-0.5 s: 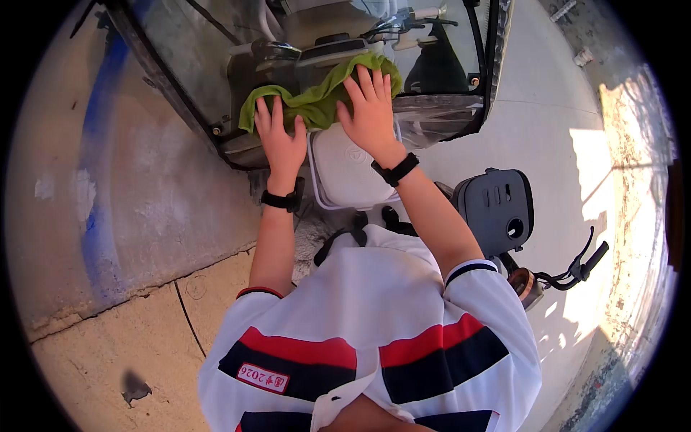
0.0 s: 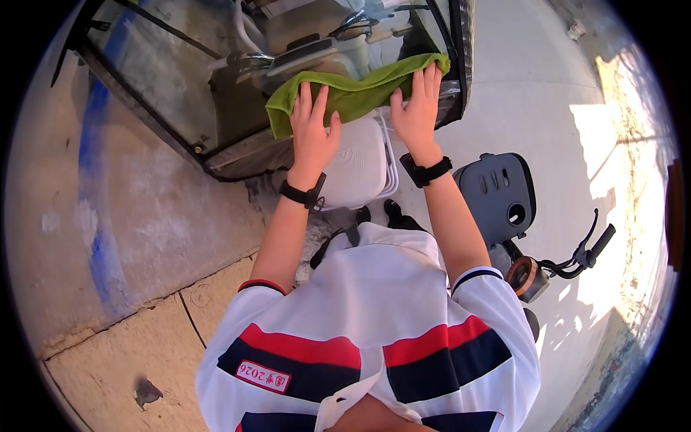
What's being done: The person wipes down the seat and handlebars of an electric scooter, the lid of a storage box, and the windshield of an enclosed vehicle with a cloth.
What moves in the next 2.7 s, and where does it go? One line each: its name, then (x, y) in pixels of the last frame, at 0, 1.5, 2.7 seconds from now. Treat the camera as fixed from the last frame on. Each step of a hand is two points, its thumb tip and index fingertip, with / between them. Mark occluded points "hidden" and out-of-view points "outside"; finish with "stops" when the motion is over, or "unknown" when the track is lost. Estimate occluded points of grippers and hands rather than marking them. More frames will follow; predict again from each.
green cloth: (356, 92) (197, 114) (194, 92)
left hand: (335, 115)/(325, 86) (174, 112)/(146, 116) (204, 124)/(174, 126)
right hand: (398, 90)/(417, 64) (219, 121)/(203, 92) (197, 79)/(193, 34)

